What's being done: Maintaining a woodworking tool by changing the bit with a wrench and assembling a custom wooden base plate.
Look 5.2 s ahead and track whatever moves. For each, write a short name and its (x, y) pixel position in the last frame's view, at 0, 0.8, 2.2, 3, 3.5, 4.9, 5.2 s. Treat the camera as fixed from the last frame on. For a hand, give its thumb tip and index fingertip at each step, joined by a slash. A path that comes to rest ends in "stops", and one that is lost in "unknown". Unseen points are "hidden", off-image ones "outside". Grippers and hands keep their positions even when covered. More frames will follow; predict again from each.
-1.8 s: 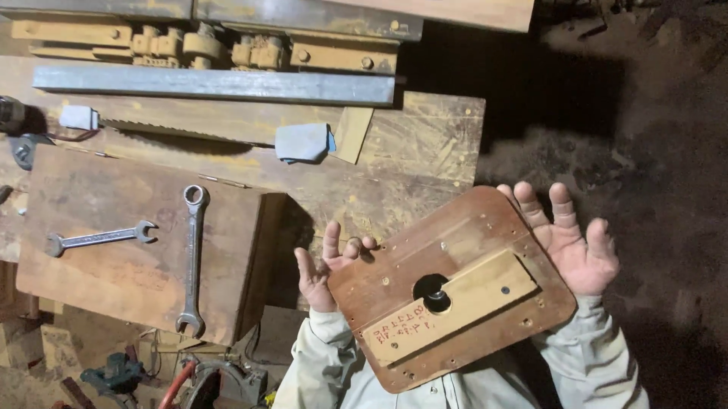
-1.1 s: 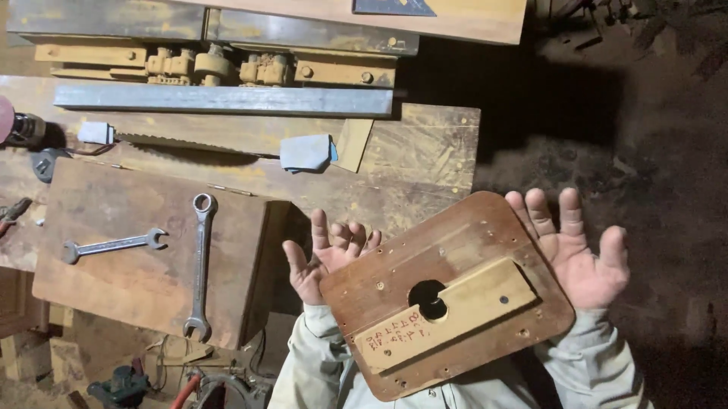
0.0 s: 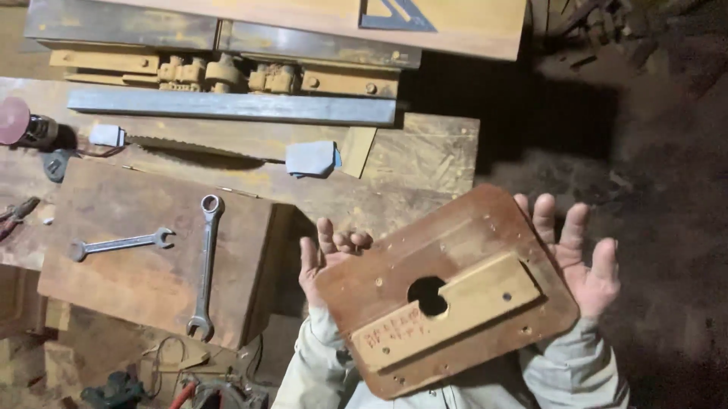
router with wooden base plate: (446, 292) (427, 244) (414, 236) (396, 243) (397, 261) (395, 258) (395, 254)
left hand: (304, 240)/(325, 228) (309, 215)/(321, 210) (313, 221)/(328, 207) (315, 251)/(334, 254) (323, 282)/(332, 276) (349, 227)/(349, 217) (359, 231)/(359, 220)
right hand: (607, 242)/(572, 212) (510, 167)/(495, 203) (491, 181)/(479, 201) (415, 134)/(416, 160) (407, 173)/(406, 170) (398, 254)/(407, 241) (389, 257)/(392, 246)

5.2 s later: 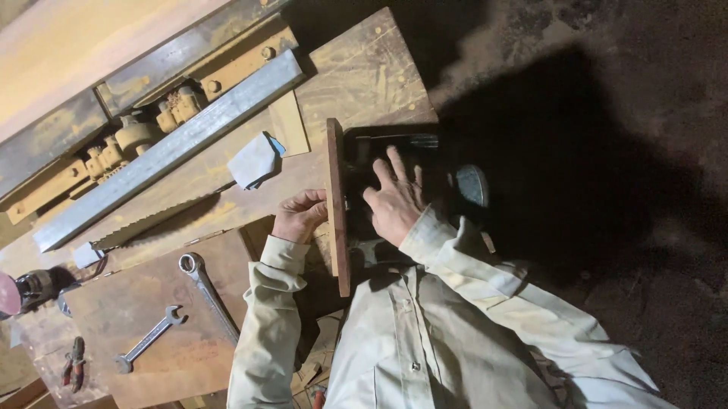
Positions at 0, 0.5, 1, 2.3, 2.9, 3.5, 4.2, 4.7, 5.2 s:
left hand: (335, 204)/(330, 192) (333, 202)/(324, 189) (334, 201)/(333, 202) (334, 202)/(335, 212) (338, 202)/(337, 212) (338, 202)/(339, 204) stops
right hand: (374, 212)/(371, 199) (370, 202)/(372, 193) (370, 207)/(373, 187) (374, 226)/(378, 189) (381, 223)/(371, 160) (394, 221)/(370, 158) (392, 217)/(367, 151) (353, 220)/(363, 177) (386, 225)/(366, 155)

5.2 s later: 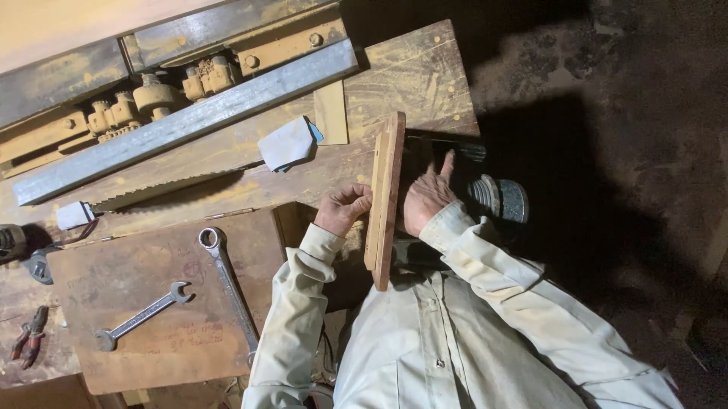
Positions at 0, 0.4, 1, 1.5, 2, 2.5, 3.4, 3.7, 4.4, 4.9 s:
right hand: (422, 224)/(413, 153) (418, 226)/(418, 168) (424, 227)/(421, 157) (421, 228)/(427, 171) (425, 224)/(423, 158) (422, 226)/(429, 179) (421, 223)/(431, 188) (427, 228)/(427, 173) (422, 229)/(429, 175) (419, 225)/(431, 191)

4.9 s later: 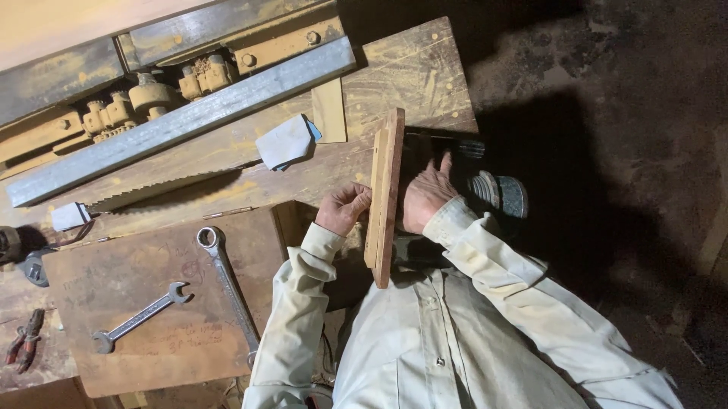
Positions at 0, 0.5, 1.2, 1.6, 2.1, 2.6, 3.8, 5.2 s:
right hand: (418, 223)/(430, 189) (418, 218)/(430, 188) (418, 221)/(429, 191) (418, 221)/(429, 192) (422, 195)/(425, 182) (419, 218)/(419, 209) (402, 205)/(415, 151) (424, 204)/(409, 157)

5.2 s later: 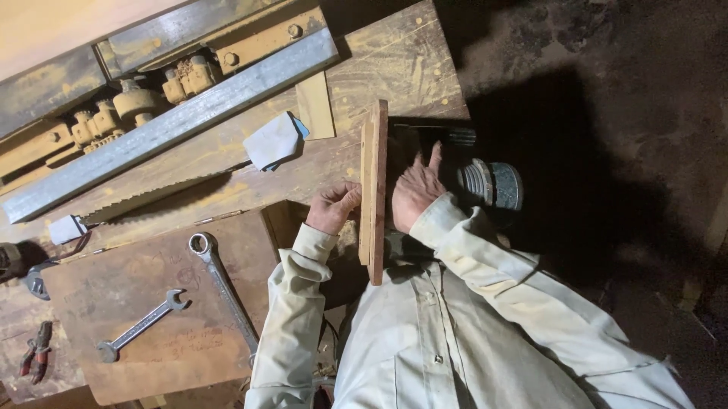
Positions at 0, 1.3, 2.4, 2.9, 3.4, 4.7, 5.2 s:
router with wooden base plate: (414, 190) (407, 194) (404, 188) (401, 193) (397, 199) (414, 194) (406, 200)
left hand: (366, 187)/(367, 193) (352, 186)/(355, 192) (352, 165)/(352, 168) (348, 165)/(348, 165) (350, 167)/(351, 165) (347, 168)/(346, 165) (344, 171)/(343, 165)
right hand: (417, 197)/(398, 149) (409, 207)/(399, 157) (393, 176)/(420, 153) (385, 176)/(417, 158) (369, 203)/(401, 159) (422, 205)/(419, 161) (401, 205)/(418, 157)

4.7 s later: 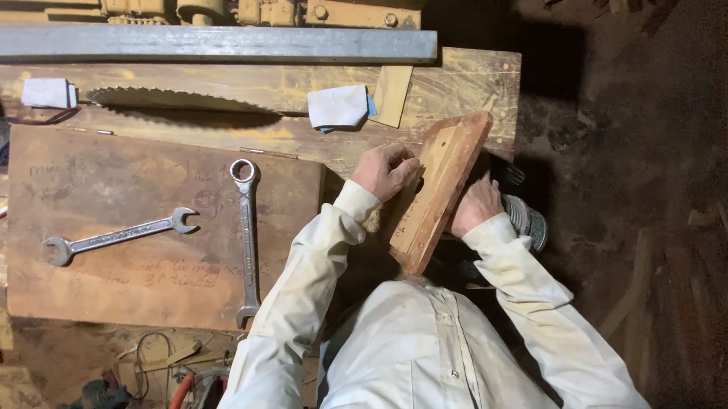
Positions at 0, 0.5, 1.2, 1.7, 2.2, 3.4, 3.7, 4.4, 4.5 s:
router with wooden base plate: (464, 207) (463, 209) (466, 208) (483, 214) stops
double open-end wrench: (122, 235) (122, 235) (128, 240) (168, 304) (519, 325) (470, 292) (468, 348) (465, 316) (432, 357)
combination wrench with ring end: (247, 243) (247, 243) (247, 243) (247, 243) (247, 243) (249, 235) (465, 329) (618, 270) (655, 241)
left hand: (416, 160)/(412, 158) (417, 160)/(413, 156) (154, 246)/(155, 225) (193, 300)/(201, 278) (501, 276)/(509, 254) (262, 266)/(242, 244) (422, 361)/(427, 354) (492, 314)/(486, 316) (473, 341)/(472, 314)
right hand: (458, 220)/(467, 181) (451, 212)/(478, 176) (461, 222)/(477, 189) (583, 231)/(575, 246) (498, 337)/(482, 331) (472, 255)/(422, 251) (520, 355)/(440, 330) (602, 325)/(557, 227) (611, 271)/(626, 208)

